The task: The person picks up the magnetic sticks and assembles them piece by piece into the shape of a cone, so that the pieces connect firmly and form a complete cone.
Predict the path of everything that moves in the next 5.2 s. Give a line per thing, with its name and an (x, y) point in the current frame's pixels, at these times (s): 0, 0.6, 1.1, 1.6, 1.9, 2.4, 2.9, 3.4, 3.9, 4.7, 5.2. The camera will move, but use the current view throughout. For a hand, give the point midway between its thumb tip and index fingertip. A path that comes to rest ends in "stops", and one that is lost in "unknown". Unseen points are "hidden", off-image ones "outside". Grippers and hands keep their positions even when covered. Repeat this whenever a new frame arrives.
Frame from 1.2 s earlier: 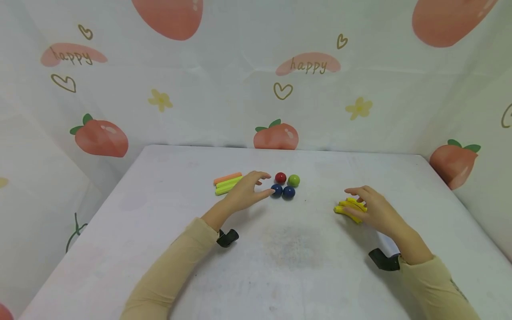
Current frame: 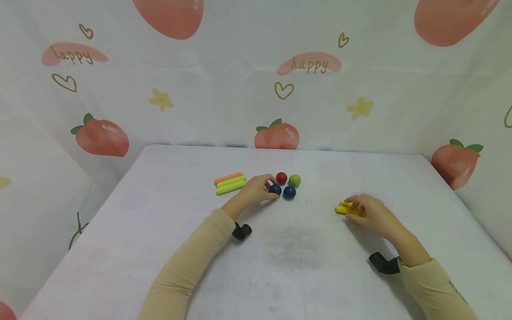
dark blue magnetic ball: (275, 190) (274, 194) (271, 199) (275, 211) (276, 216) (278, 220) (279, 220) (278, 221) (278, 224) (291, 225) (298, 227)
curved yellow magnetic stick: (346, 212) (346, 214) (336, 217) (313, 218) (303, 220) (298, 224) (298, 225) (297, 227) (296, 230) (279, 242) (282, 237)
left hand: (276, 191) (273, 195) (270, 200) (274, 213) (275, 218) (277, 223) (277, 223) (278, 224) (277, 226) (282, 225) (272, 239)
right hand: (347, 212) (346, 218) (336, 221) (312, 221) (302, 224) (295, 228) (293, 229) (292, 229) (291, 232) (290, 227) (297, 230)

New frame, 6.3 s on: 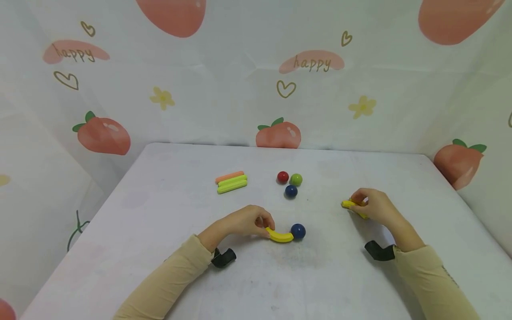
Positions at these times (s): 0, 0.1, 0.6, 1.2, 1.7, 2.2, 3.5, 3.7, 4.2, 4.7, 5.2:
dark blue magnetic ball: (298, 231) (298, 231) (298, 231) (298, 231) (298, 231) (300, 233) (311, 240) (313, 239) stops
curved yellow magnetic stick: (279, 237) (279, 237) (279, 237) (279, 237) (280, 239) (281, 240) (293, 251) (296, 252) (299, 254) stops
curved yellow magnetic stick: (354, 207) (354, 207) (346, 209) (323, 215) (313, 216) (311, 215) (307, 220) stops
right hand: (350, 207) (350, 208) (341, 210) (318, 213) (309, 214) (307, 211) (303, 222) stops

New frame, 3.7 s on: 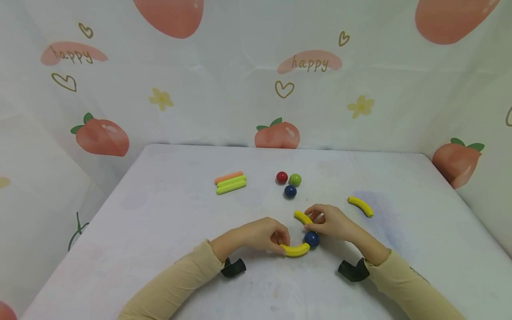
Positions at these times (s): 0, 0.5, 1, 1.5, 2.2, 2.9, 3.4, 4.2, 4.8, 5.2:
dark blue magnetic ball: (312, 239) (314, 240) (315, 240) (315, 240) (315, 240) (315, 240) (314, 242) (290, 258) (283, 254) (285, 243)
dark blue magnetic ball: (290, 192) (290, 192) (290, 192) (288, 193) (282, 207) (283, 218) (283, 217) (293, 219) (296, 219) (305, 215)
curved yellow magnetic stick: (295, 252) (298, 254) (300, 256) (300, 256) (300, 256) (304, 260) (301, 261) (268, 254) (264, 246) (268, 233)
curved yellow magnetic stick: (306, 220) (306, 220) (306, 221) (306, 221) (306, 221) (303, 223) (303, 223) (302, 242) (299, 242) (302, 237)
left hand: (284, 254) (284, 214) (289, 191) (290, 196) (284, 210) (284, 221) (285, 220) (289, 218) (292, 218) (279, 213)
right hand: (303, 223) (304, 224) (303, 225) (303, 225) (303, 225) (301, 225) (300, 226) (293, 223) (293, 222) (302, 218)

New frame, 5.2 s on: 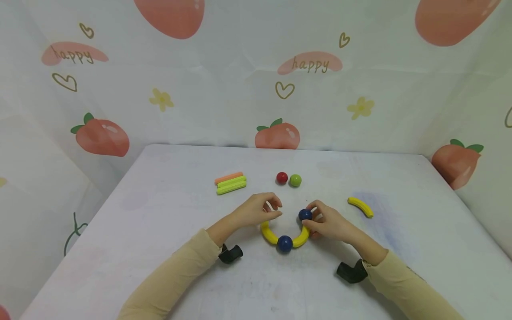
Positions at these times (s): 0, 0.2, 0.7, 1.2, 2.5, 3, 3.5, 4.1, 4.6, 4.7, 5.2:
dark blue magnetic ball: (285, 244) (285, 243) (283, 245) (278, 248) (265, 238) stops
dark blue magnetic ball: (305, 216) (307, 216) (306, 220) (302, 223) (302, 233) stops
curved yellow magnetic stick: (268, 234) (269, 232) (270, 232) (272, 231) (268, 217) stops
curved yellow magnetic stick: (302, 237) (303, 237) (302, 241) (298, 244) (285, 246) stops
curved yellow magnetic stick: (362, 205) (362, 205) (362, 205) (362, 205) (362, 205) (362, 205) (360, 205) (338, 206) (318, 214) (316, 214) (312, 215)
left hand: (279, 214) (269, 218) (268, 226) (274, 226) (271, 216) stops
right hand: (302, 219) (304, 219) (302, 223) (299, 225) (314, 220) (354, 199) (356, 205) (333, 205) (314, 212) (312, 213) (308, 211)

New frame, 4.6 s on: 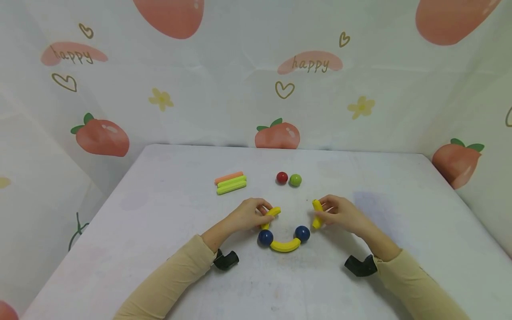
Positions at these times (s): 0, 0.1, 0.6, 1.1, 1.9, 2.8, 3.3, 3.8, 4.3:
dark blue magnetic ball: (266, 238) (266, 238) (266, 238) (270, 243) (277, 245) (291, 252) stops
dark blue magnetic ball: (302, 234) (302, 234) (302, 234) (305, 233) (310, 232) (319, 231) stops
curved yellow magnetic stick: (268, 217) (268, 217) (269, 217) (271, 220) (270, 224) (276, 237) stops
curved yellow magnetic stick: (285, 246) (285, 246) (285, 246) (291, 248) (299, 249) (314, 251) stops
curved yellow magnetic stick: (318, 213) (317, 214) (313, 215) (311, 213) (310, 210) (310, 212) (309, 212) stops
left hand: (271, 217) (271, 216) (272, 217) (273, 219) (273, 221) (274, 232) (273, 232) (274, 233) (275, 201)
right hand: (314, 212) (312, 212) (309, 211) (303, 214) (304, 217) (310, 223) stops

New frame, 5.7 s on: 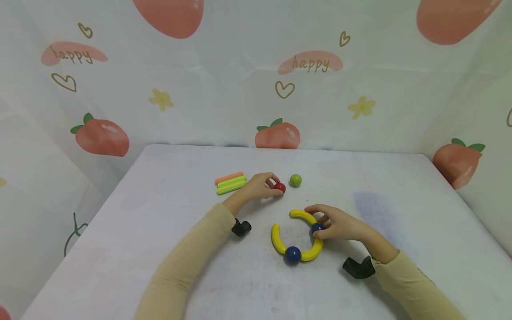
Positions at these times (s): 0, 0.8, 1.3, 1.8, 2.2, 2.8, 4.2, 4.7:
dark blue magnetic ball: (293, 255) (293, 255) (293, 255) (293, 255) (291, 256) (285, 252) (274, 236) (273, 231)
dark blue magnetic ball: (318, 230) (317, 230) (317, 230) (318, 231) (316, 231) (313, 229) (306, 223) (306, 223)
red magnetic ball: (279, 188) (275, 203) (277, 212) (279, 217) (281, 218) (280, 214) (278, 203) (282, 200)
curved yellow magnetic stick: (276, 239) (276, 239) (276, 239) (276, 239) (275, 240) (272, 234) (267, 219) (268, 214)
curved yellow magnetic stick: (314, 252) (314, 252) (314, 252) (314, 252) (313, 253) (307, 251) (294, 240) (293, 238)
curved yellow magnetic stick: (305, 215) (304, 215) (305, 215) (304, 215) (302, 215) (299, 214) (295, 208) (298, 207)
left hand: (279, 189) (272, 204) (275, 213) (277, 219) (279, 219) (278, 215) (268, 214) (269, 210)

